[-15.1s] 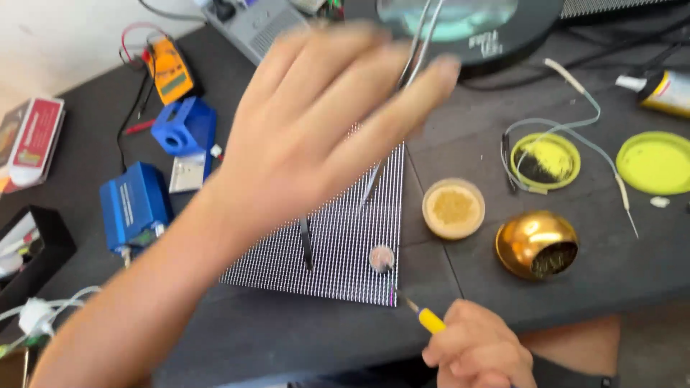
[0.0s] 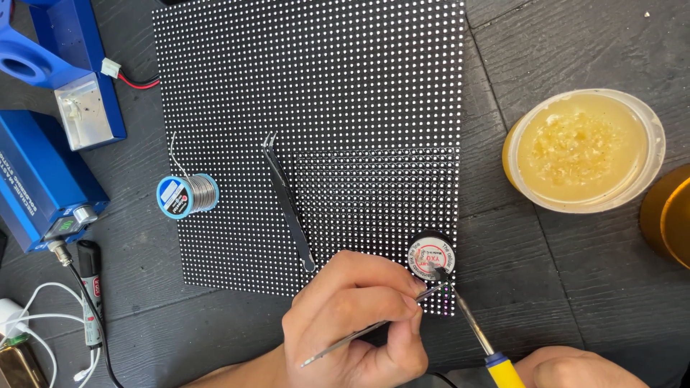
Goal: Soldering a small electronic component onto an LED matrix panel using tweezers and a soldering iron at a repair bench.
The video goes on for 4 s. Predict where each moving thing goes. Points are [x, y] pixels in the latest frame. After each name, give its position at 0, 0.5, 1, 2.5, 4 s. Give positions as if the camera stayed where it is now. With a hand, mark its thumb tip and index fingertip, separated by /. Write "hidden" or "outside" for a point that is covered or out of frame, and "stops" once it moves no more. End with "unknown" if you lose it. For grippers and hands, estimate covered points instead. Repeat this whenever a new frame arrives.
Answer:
yellow-handled soldering iron: hidden hidden outside outside [665, 323]
silver straight tweezers: [369, 329] [376, 328] [395, 336] [361, 361] [364, 344]
left hand: [414, 299]/[410, 303] [419, 297]/[416, 307] [444, 309]/[452, 323] [418, 360]/[409, 366] [415, 332]/[406, 338]

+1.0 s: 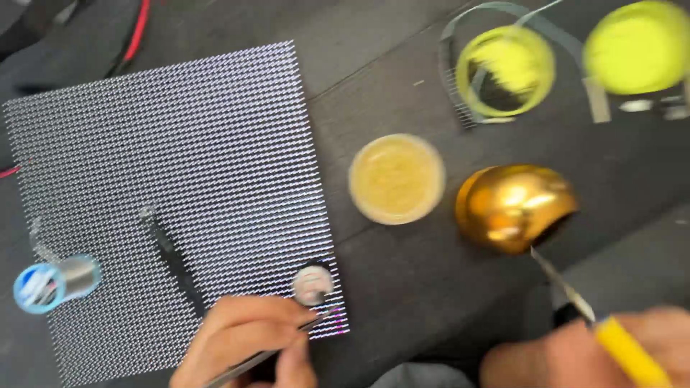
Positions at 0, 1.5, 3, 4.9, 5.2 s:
yellow-handled soldering iron: [615, 338] [490, 320] [438, 289] hidden hidden
silver straight tweezers: [257, 359] outside [226, 372] [278, 365] [284, 363]
left hand: [298, 324]/[303, 334] [273, 371]/[259, 377] [271, 349]/[257, 355] [302, 342]/[299, 342] [310, 339]/[305, 341]
right hand: [572, 287]/[585, 304] outside outside/[429, 381] unknown

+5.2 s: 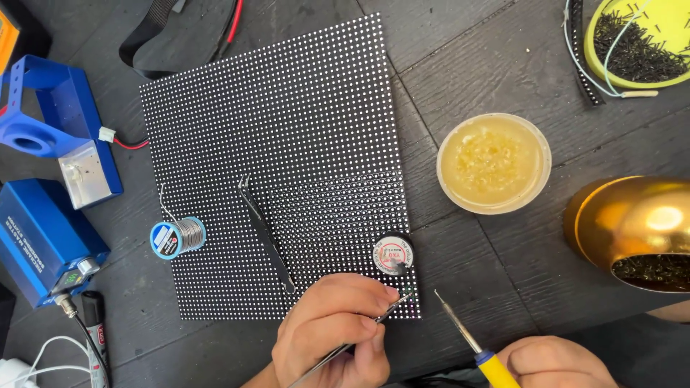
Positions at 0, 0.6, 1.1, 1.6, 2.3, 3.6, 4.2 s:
yellow-handled soldering iron: hidden outside outside outside outside [461, 373] [462, 368]
silver straight tweezers: [347, 346] [346, 344] [307, 378] [308, 375] [301, 370] [319, 351] [331, 341]
left hand: [374, 327]/[369, 328] [372, 320]/[367, 334] [352, 355]/[347, 363] [356, 354]/[348, 356] [345, 347]/[338, 356] [356, 323]/[349, 323] [361, 324]/[356, 314]

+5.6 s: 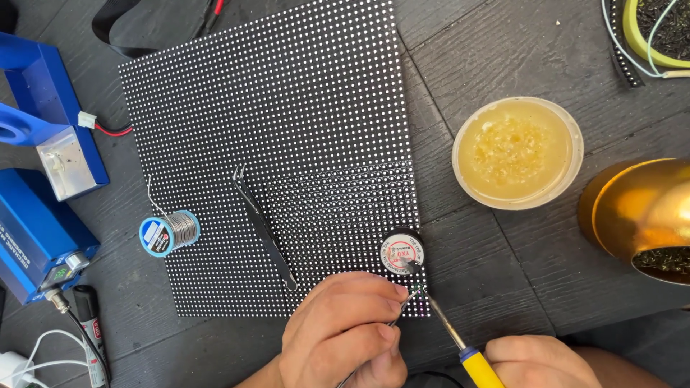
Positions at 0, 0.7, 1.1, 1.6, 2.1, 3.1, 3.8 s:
silver straight tweezers: [379, 334] [389, 324] stops
left hand: [395, 338]/[387, 337] [392, 344]/[384, 339] [391, 346]/[383, 340] [391, 345]/[383, 339] [390, 347]/[382, 338] [389, 352]/[382, 341] [386, 347]/[379, 341]
right hand: [494, 366]/[493, 378] [490, 369]/outside [489, 371]/outside [495, 376]/[484, 387] [494, 374]/[482, 387] [496, 387]/[496, 383] outside/[499, 377]

